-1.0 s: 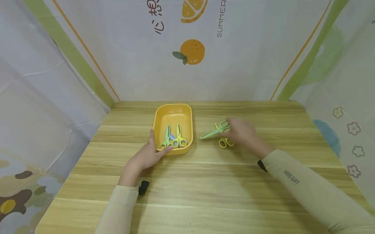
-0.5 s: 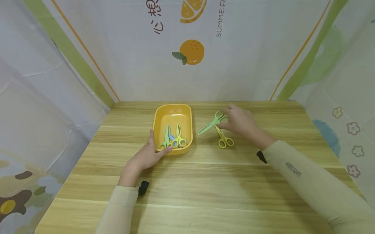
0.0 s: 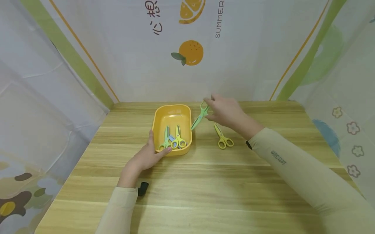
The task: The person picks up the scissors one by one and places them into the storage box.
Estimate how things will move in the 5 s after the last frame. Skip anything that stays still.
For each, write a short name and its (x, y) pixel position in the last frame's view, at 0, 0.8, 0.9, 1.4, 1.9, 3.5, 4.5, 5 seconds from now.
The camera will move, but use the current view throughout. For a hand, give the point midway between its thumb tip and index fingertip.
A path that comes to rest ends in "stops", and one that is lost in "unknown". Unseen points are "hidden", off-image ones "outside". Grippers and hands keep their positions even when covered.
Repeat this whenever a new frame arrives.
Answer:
green scissors: (202, 115) (185, 126) (183, 125) (180, 123) (173, 121) stops
right hand: (202, 110) (178, 114) (177, 116) (176, 118) (181, 117) (218, 134) (225, 138) (217, 129)

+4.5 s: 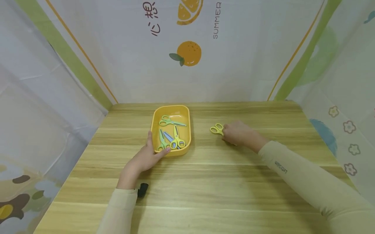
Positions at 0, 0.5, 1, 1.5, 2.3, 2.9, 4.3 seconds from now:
yellow scissors: (221, 132) (223, 133) (222, 133) (223, 133) (224, 134) (224, 134) (201, 118)
right hand: (224, 138) (216, 129) (215, 129) (213, 130) (215, 131) (216, 132) (194, 117)

